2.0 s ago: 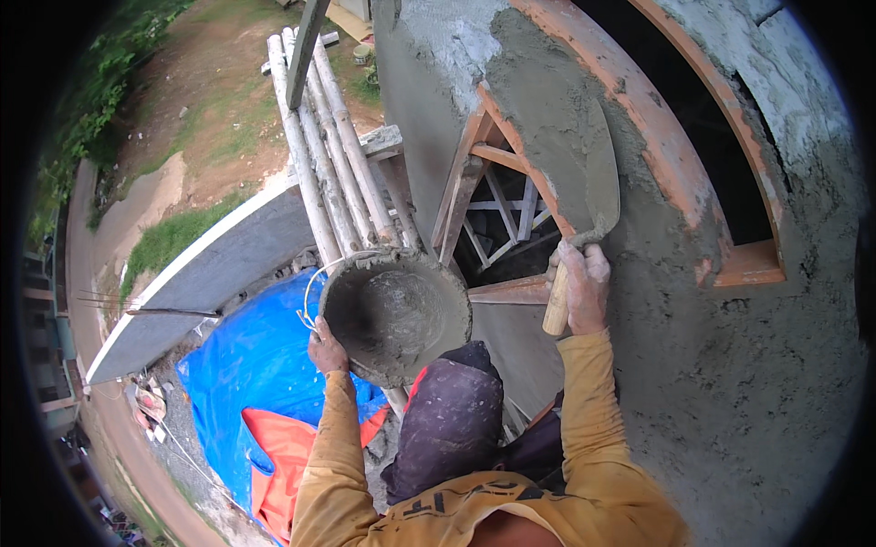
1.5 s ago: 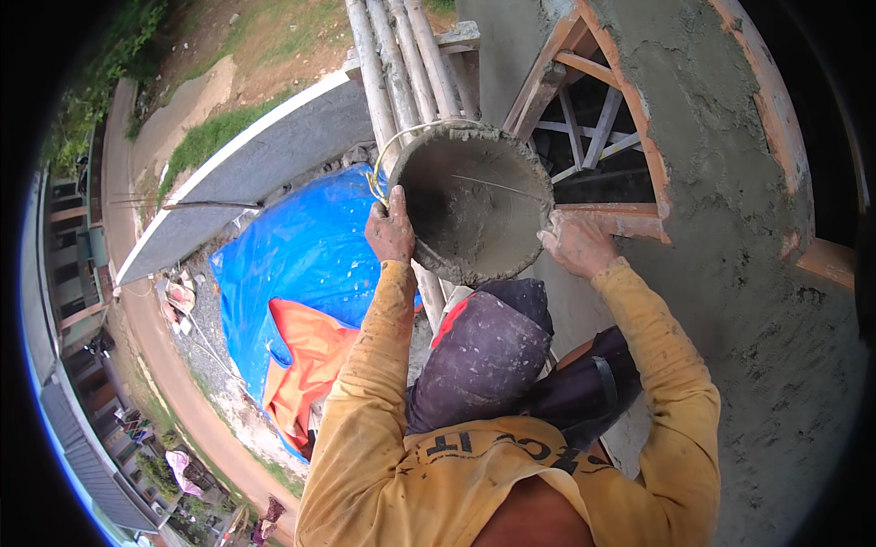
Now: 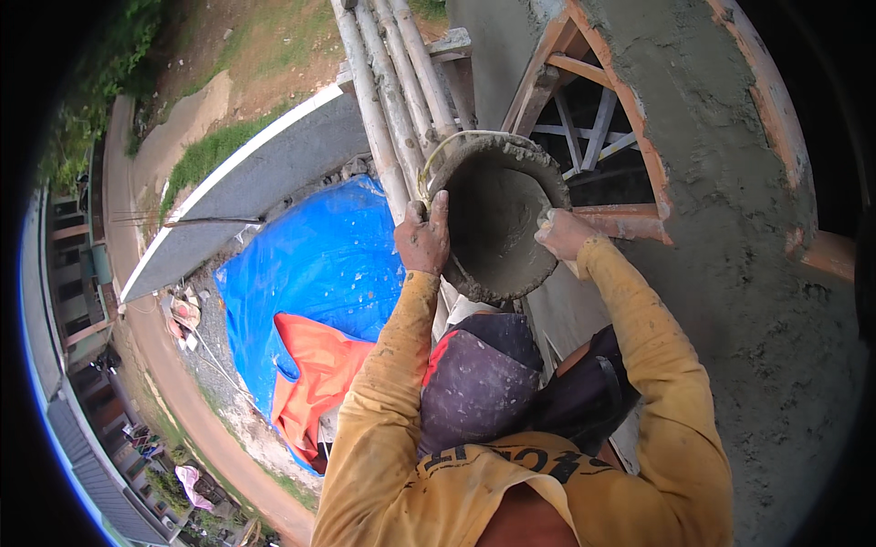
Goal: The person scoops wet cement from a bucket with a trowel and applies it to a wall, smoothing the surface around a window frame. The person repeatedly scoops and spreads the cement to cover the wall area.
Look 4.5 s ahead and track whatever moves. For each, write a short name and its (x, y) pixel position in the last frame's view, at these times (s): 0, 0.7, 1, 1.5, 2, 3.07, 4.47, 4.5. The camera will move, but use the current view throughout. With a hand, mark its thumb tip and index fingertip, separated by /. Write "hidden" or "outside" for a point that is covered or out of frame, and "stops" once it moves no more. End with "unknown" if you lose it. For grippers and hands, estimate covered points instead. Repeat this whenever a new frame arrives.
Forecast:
cement-coated bucket with wire handle: (495, 216) (489, 224) (489, 225) (480, 213) (446, 219) (343, 320) hidden hidden
steel trowel with wooden handle: (520, 222) (490, 263) (502, 248) (506, 243) (543, 223) (684, 484) hidden hidden
left hand: (440, 196)/(425, 213) (428, 204)/(417, 228) (427, 203)/(418, 219) (403, 196)/(399, 218) (374, 213)/(373, 220) (286, 374)/(290, 376) unknown
right hand: (538, 239)/(545, 237) (526, 287)/(527, 278) (528, 273)/(531, 267) (535, 291)/(539, 273) (567, 284)/(578, 259) (686, 510)/(701, 478) unknown

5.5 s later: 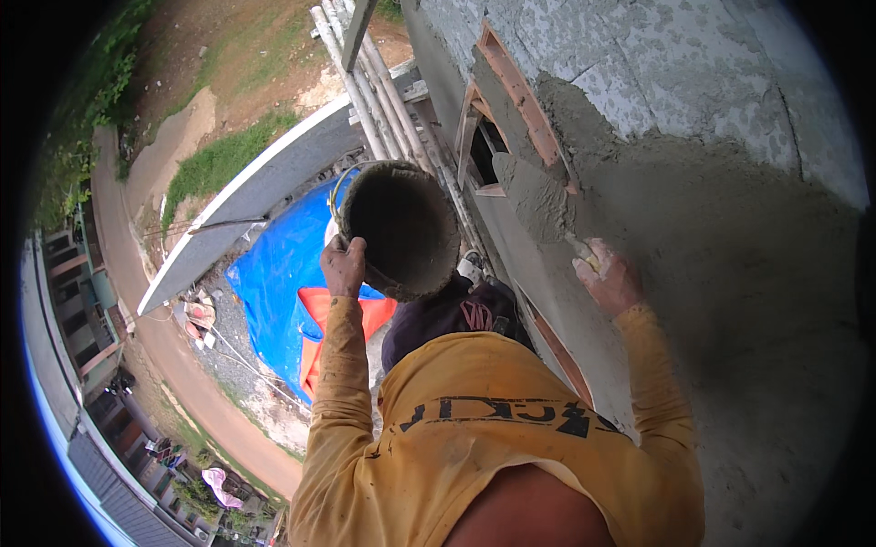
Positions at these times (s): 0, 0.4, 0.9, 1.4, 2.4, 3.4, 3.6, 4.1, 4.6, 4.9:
cement-coated bucket with wire handle: (398, 230) (462, 202) (429, 200) (384, 232) (465, 185) (412, 171) (373, 201) (363, 192) (434, 132) (414, 130)
steel trowel with wooden handle: (545, 208) (482, 236) (462, 211) (656, 222) (470, 232) (451, 168) (417, 142) (493, 153) (445, 199) (441, 164)
left hand: (358, 239)/(354, 249) (422, 191)/(406, 195) (379, 208)/(378, 214) (345, 239)/(344, 247) (418, 175)/(405, 179) (364, 187)/(361, 199) (330, 221)/(328, 234) (325, 198)/(318, 212) (382, 142)/(370, 149) (354, 143)/(352, 148)
right hand: (579, 264)/(587, 244) (501, 249)/(504, 235) (507, 260)/(515, 233) (668, 273)/(661, 274) (496, 254)/(499, 240) (494, 209)/(505, 188) (475, 163)/(476, 164) (540, 197)/(546, 174) (462, 211)/(462, 194) (473, 210)/(482, 188)

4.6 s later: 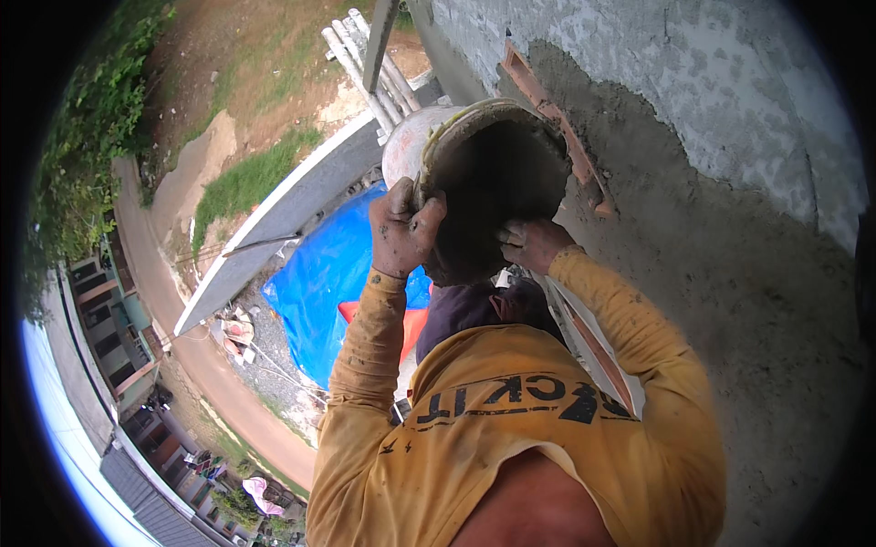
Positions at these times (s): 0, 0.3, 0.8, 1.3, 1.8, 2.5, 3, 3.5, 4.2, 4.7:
cement-coated bucket with wire handle: (482, 186) (458, 178) (417, 220) (453, 200) (499, 189) (520, 244) (491, 220) (450, 229) (563, 228) (563, 228)
steel trowel with wooden handle: (490, 235) (484, 203) (584, 103) (508, 190) (525, 161) (511, 272) (522, 238) (736, 262) (579, 225) (583, 225)
left hand: (433, 199)/(421, 206) (402, 196)/(400, 199) (373, 239)/(373, 245) (396, 211)/(392, 220) (444, 184)/(437, 188) (478, 247)/(464, 250) (435, 232)/(434, 235) (412, 238)/(411, 244) (523, 218)/(504, 222) (516, 218)/(506, 220)
right hand: (507, 247)/(505, 228) (519, 247)/(524, 223) (621, 168)/(617, 172) (534, 234)/(542, 231) (537, 216)/(539, 202) (523, 282)/(523, 267) (570, 294)/(577, 264) (759, 335)/(754, 299) (593, 256)/(591, 239) (608, 261)/(604, 240)

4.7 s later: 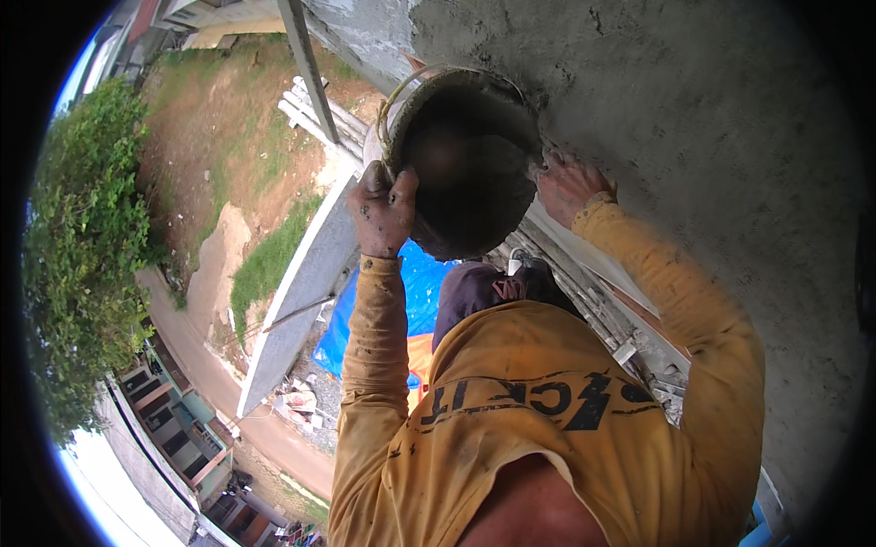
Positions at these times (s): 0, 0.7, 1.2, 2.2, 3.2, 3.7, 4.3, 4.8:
cement-coated bucket with wire handle: (460, 164) (421, 194) (379, 272) (417, 183) (435, 182) (417, 184) (368, 257) (374, 215)
steel trowel with wooden handle: (509, 164) (448, 197) (580, 149) (436, 209) (481, 157) (438, 215) (482, 107) (480, 129)
left hand: (409, 173)/(405, 178) (375, 228)/(375, 226) (351, 299)/(354, 308) (351, 206)/(346, 188) (406, 190)/(392, 204) (368, 205)/(368, 207) (339, 280)/(342, 294) (340, 244)/(342, 253)
right hand: (548, 187)/(540, 170) (498, 227)/(500, 203) (621, 201)/(625, 204) (483, 227)/(475, 215) (508, 184)/(503, 170) (477, 239)/(481, 220) (524, 139)/(525, 143) (499, 166)/(512, 157)

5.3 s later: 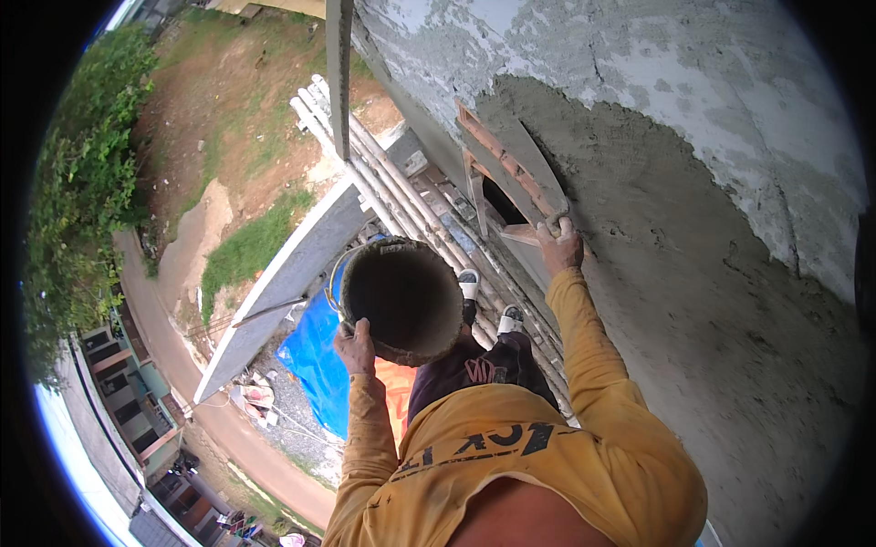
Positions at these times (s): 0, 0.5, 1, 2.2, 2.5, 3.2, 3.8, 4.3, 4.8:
cement-coated bucket with wire handle: (400, 301) (415, 300) (434, 302) (493, 317) (503, 315) (501, 315) (511, 316) (388, 320) (344, 337)
steel trowel with wooden handle: (542, 181) (633, 265) (572, 228) (508, 303) (516, 323) (514, 329) (506, 337) (487, 304) (596, 312)
left hand: (362, 318)/(360, 327) (376, 321)/(374, 334) (393, 320)/(391, 329) (435, 322)/(433, 319) (452, 314)/(444, 317) (468, 325)/(452, 329) (475, 326)/(460, 330) (356, 343)/(361, 352) (311, 368)/(317, 371)
right hand: (543, 225)/(554, 223) (612, 309)/(621, 306) (573, 271)/(584, 266) (521, 339)/(523, 321) (530, 349)/(537, 336) (527, 350)/(534, 322) (519, 354)/(527, 337) (566, 336)/(558, 307) (627, 353)/(621, 346)

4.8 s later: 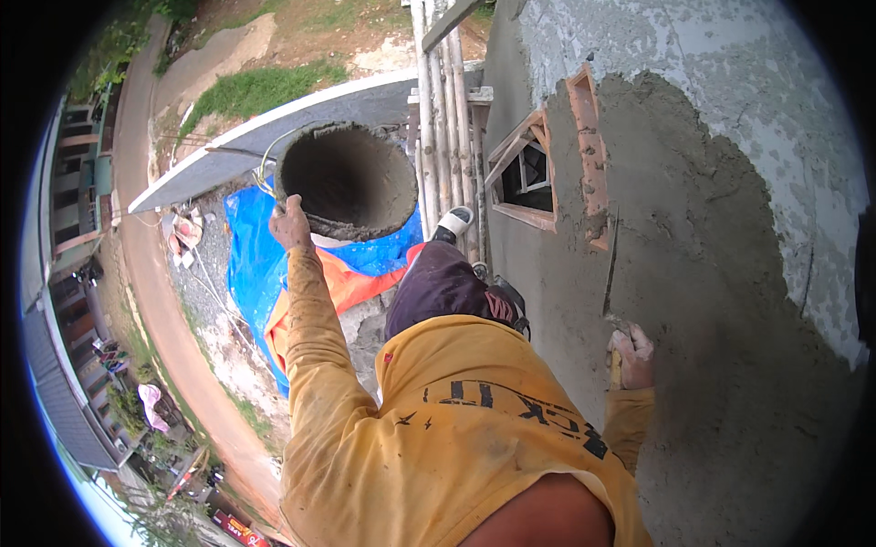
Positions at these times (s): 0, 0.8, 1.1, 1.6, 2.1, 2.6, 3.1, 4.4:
cement-coated bucket with wire handle: (348, 182) (459, 171) (544, 205) (559, 294) (529, 386) (491, 399) (418, 373) (366, 480)
steel trowel with wooden handle: (610, 287) (552, 280) (547, 231) (558, 244) (561, 358) (484, 427) (402, 401) (320, 484)
left hand: (294, 194)/(296, 203) (440, 148)/(432, 133) (512, 188)/(529, 180) (591, 269)/(606, 280) (690, 408)/(696, 409) (705, 403)/(708, 393) (708, 401)/(709, 386) (642, 478)/(648, 467)
right hand: (621, 337)/(615, 330) (546, 327)/(555, 320) (537, 273)/(539, 271) (523, 272)/(517, 273) (532, 355)/(526, 352) (483, 410)/(474, 402) (410, 383)/(401, 374) (331, 472)/(328, 465)

